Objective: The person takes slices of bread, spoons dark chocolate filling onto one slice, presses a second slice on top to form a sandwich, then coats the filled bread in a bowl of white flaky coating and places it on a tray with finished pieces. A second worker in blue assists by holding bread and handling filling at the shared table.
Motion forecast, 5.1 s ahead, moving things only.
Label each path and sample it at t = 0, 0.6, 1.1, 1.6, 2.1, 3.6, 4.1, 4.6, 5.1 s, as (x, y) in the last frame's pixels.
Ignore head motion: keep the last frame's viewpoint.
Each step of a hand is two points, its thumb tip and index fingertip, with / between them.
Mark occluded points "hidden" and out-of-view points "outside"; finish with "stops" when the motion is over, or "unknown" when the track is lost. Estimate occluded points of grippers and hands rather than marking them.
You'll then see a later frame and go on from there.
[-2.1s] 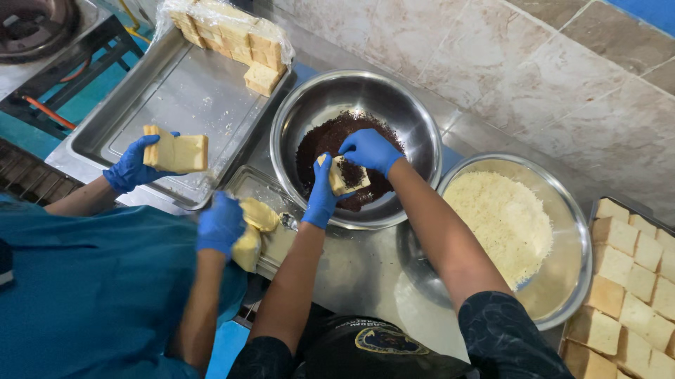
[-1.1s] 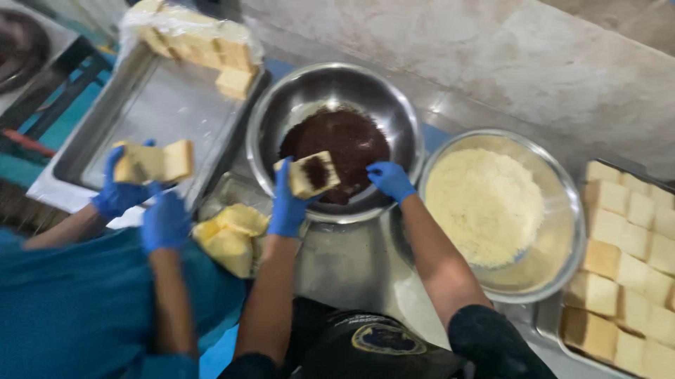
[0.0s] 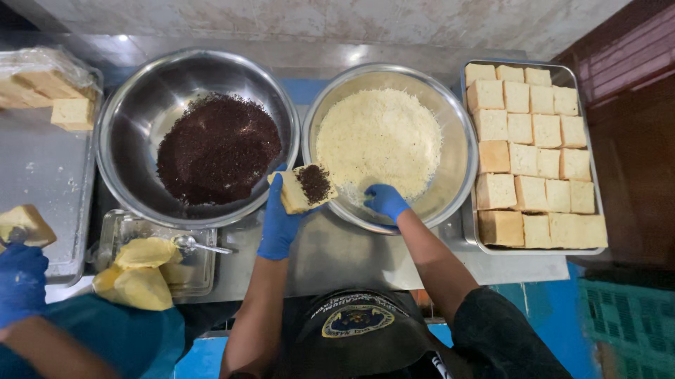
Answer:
split bread piece with chocolate and cheese filling: (304, 187) (359, 182) (380, 180) (379, 182) (380, 181) (469, 137) (522, 52) (498, 61) (480, 65)
split bread piece with golden crust: (24, 227) (24, 227) hidden hidden hidden hidden hidden hidden (132, 255)
left hand: (276, 180)/(286, 170) (338, 164)/(340, 155) (363, 157)/(363, 152) (360, 156)/(360, 150) (359, 155)/(359, 150) (151, 168)/(171, 153) (137, 175)/(149, 161) (149, 185)/(157, 173) (127, 249)/(139, 223)
right hand: (358, 205)/(359, 191) (389, 185)/(381, 179) (394, 167)/(386, 162) (389, 174)/(379, 170) (394, 168)/(388, 161) (483, 131)/(478, 125) (516, 43)/(512, 38) (489, 59)/(484, 55) (434, 58)/(429, 41)

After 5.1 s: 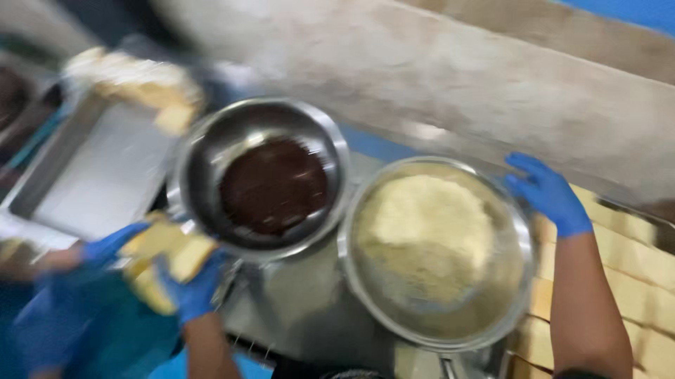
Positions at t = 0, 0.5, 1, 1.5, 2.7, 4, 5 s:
split bread piece with golden crust: (169, 248) (226, 247) (236, 254) (198, 258) (218, 217) (222, 200) (213, 202)
left hand: (157, 258)/(178, 236) (205, 249)/(234, 232) (206, 244)/(238, 232) (209, 264)/(192, 238) (178, 207)/(217, 193) (183, 189)/(228, 176) (171, 197)/(213, 180)
right hand: (506, 181)/(505, 161) (248, 238)/(242, 215) (231, 236)/(225, 229) (276, 204)/(286, 188) (233, 198)/(233, 196) (238, 198)/(232, 195) (350, 212)/(354, 201)

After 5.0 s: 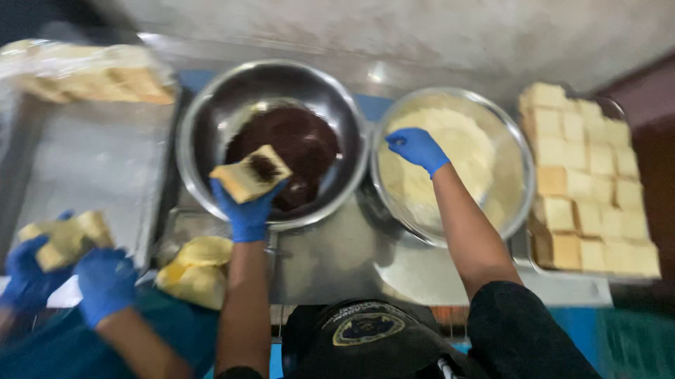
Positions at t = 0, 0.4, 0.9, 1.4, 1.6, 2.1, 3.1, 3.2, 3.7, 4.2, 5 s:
split bread piece with golden crust: (251, 174) (273, 177) (312, 185) (352, 194) (364, 197) (404, 193) (430, 185) (430, 185) (427, 184) (430, 185) (434, 185)
left hand: (210, 177)/(242, 152) (236, 181)/(256, 158) (275, 186)/(297, 168) (318, 191)/(344, 176) (332, 192)/(357, 178) (378, 183)/(402, 174) (402, 169)/(430, 164) stops
right hand: (382, 149)/(381, 140) (416, 204)/(408, 194) (407, 200)/(389, 190) (422, 212)/(403, 204) (423, 220)/(404, 211) (434, 213)/(426, 207) (447, 175)/(440, 168) (446, 179)/(438, 172) (453, 186)/(443, 179) (456, 170)/(448, 165) (457, 181)/(449, 174)

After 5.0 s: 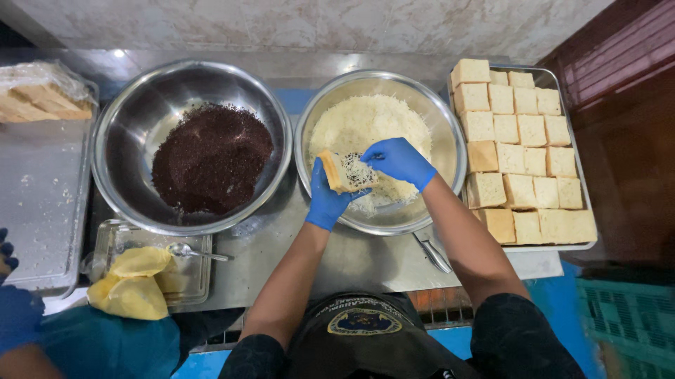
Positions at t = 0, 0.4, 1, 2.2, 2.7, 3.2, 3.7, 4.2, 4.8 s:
split bread piece with golden crust: (349, 172) (360, 173) (359, 165) (507, 67) (502, 65) stops
thick pale split bread piece: (10, 251) (10, 251) (10, 251) (10, 251) (10, 251) (10, 251) outside (30, 239) (59, 252)
left hand: (316, 155)/(349, 149) (331, 152)/(357, 147) (359, 161)/(346, 151) (369, 166)/(353, 157) (335, 175)/(323, 165) (192, 221)/(199, 208) (122, 252)/(127, 226) (147, 232)/(177, 207) (170, 233)/(167, 214)
right hand: (374, 165)/(367, 159) (386, 170)/(377, 166) (377, 177)/(376, 164) (511, 63)/(499, 62) (514, 58)/(515, 49) (359, 158)/(357, 151) (140, 217)/(135, 202) (179, 197)/(171, 190) (233, 165)/(229, 156)

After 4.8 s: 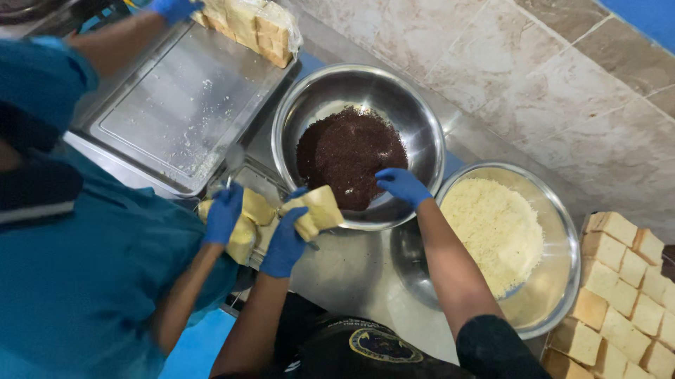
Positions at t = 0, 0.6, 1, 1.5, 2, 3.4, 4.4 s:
thick pale split bread piece: (313, 212) (310, 196) (328, 186) (344, 183) (342, 181) (333, 172) (339, 175)
left hand: (303, 209)/(305, 189) (301, 194)/(304, 185) (324, 184)/(317, 167) (339, 179)/(342, 164) (336, 178)/(340, 165) (331, 167)/(328, 153) (335, 170)/(335, 155)
right hand: (373, 182)/(372, 171) (325, 207)/(323, 197) (349, 197)/(341, 193) (358, 165)/(352, 162) (359, 172)/(350, 167) (358, 178)/(352, 176) (352, 162)/(343, 159)

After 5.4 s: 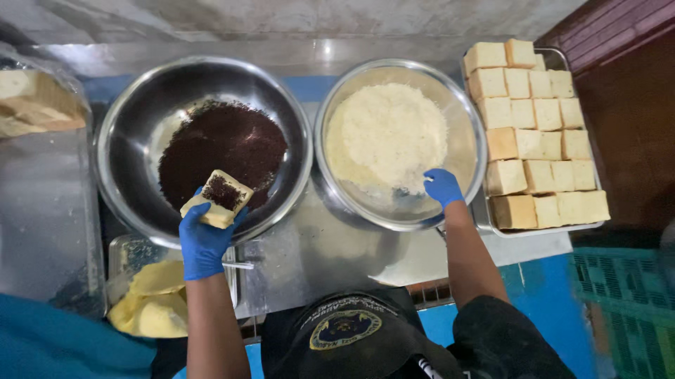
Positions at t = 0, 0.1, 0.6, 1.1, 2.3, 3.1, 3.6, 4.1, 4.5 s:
thick pale split bread piece: (218, 199) (228, 197) (284, 195) (369, 186) (390, 174) stops
left hand: (205, 207)/(206, 183) (215, 204)/(216, 181) (274, 203)/(271, 178) (361, 186)/(357, 164) (387, 168)/(382, 151) stops
right hand: (414, 178)/(415, 167) (418, 176)/(422, 162) (413, 195)/(407, 182) (399, 210)/(389, 202) (404, 164)/(395, 154) (410, 155)/(401, 147) (410, 167)/(402, 160) (402, 159)/(397, 152) (408, 165)/(399, 159)

